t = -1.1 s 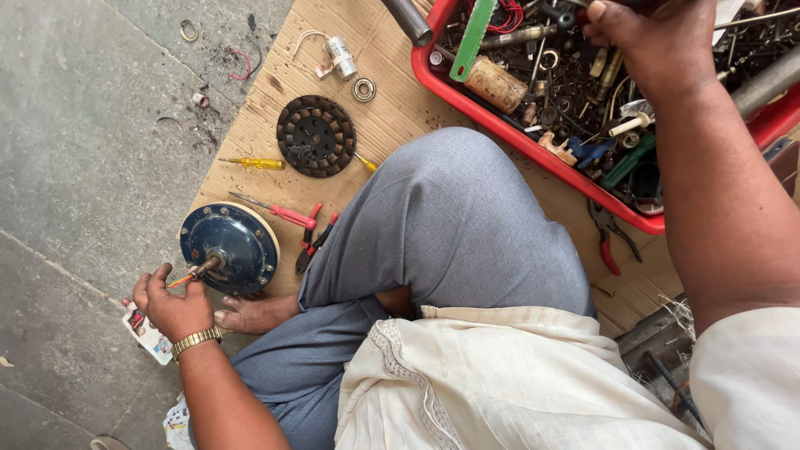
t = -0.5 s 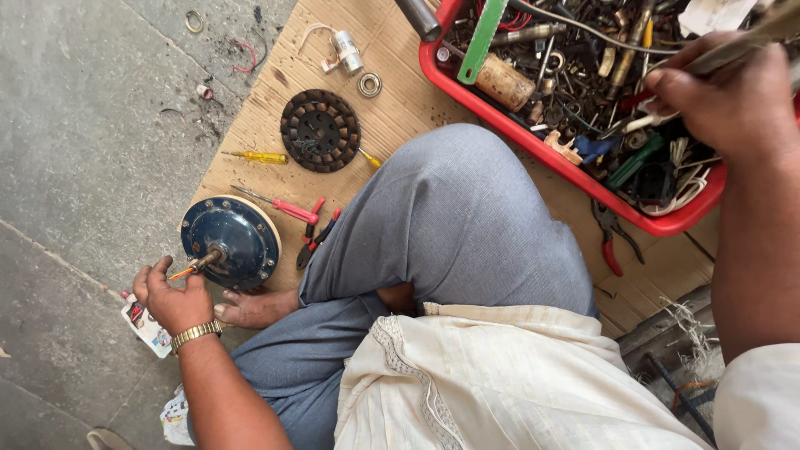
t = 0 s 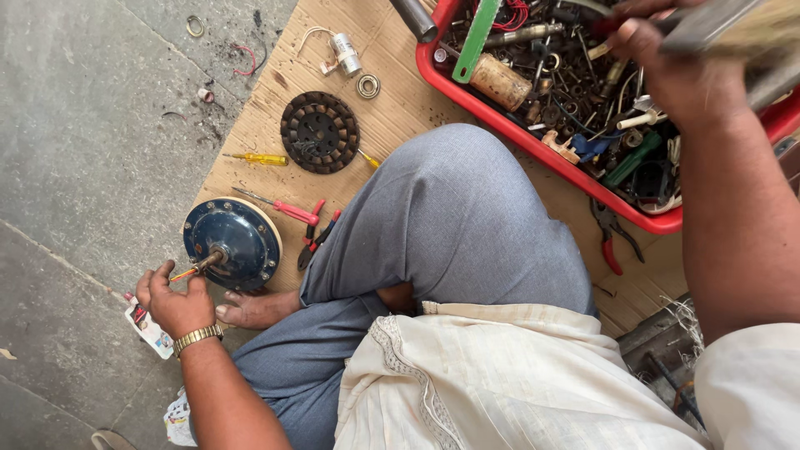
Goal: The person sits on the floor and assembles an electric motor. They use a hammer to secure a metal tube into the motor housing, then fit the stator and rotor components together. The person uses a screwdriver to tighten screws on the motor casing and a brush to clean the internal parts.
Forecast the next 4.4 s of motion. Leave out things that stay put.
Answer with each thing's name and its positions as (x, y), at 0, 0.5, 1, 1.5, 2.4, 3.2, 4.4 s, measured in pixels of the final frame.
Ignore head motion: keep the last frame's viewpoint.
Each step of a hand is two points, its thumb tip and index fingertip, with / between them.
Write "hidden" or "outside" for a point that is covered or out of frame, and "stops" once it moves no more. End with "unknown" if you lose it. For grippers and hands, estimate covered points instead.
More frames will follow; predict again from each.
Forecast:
wide paintbrush with red and black handle: (709, 25) (697, 18) (716, 52) (683, 33) (670, 36) (650, 29) (700, 26)
left hand: (195, 275)/(171, 264) (196, 274)/(170, 263) (201, 278)/(178, 269) (202, 279)/(176, 269) (207, 272)/(182, 264) (223, 266)/(198, 260) (216, 270)/(189, 269)
right hand: (627, 24)/(626, 16) (607, 25)/(601, 13) (636, 60)/(633, 53) (600, 51)/(600, 39) (588, 38)/(592, 15) (590, 75)/(596, 64) (611, 45)/(606, 31)

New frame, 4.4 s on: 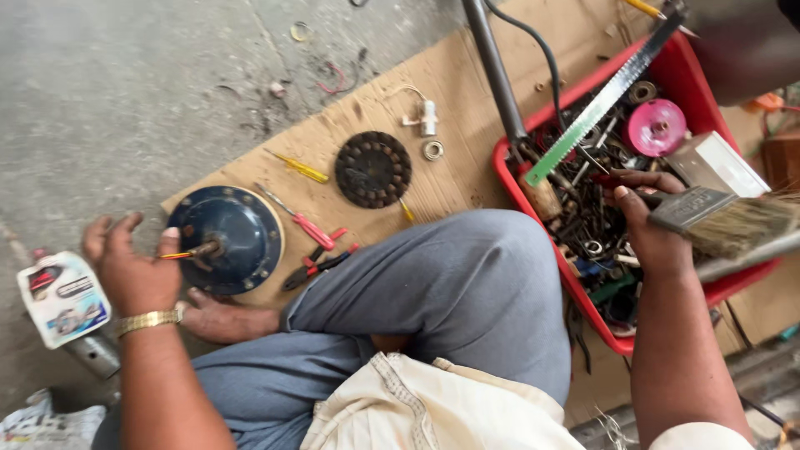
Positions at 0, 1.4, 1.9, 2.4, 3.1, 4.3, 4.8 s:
wide paintbrush with red and black handle: (688, 210) (688, 225) (694, 222) (704, 248) (762, 246) (702, 225) (639, 213)
left hand: (176, 237)/(145, 224) (158, 238)/(134, 223) (156, 241)/(133, 226) (159, 240)/(135, 224) (155, 242)/(134, 226) (163, 234)/(136, 221) (186, 221)/(155, 210)
right hand: (623, 194)/(622, 183) (638, 213)/(642, 198) (642, 204)/(649, 189) (651, 231)/(656, 216) (697, 226)/(700, 205) (649, 203)/(657, 193) (633, 223)/(632, 214)

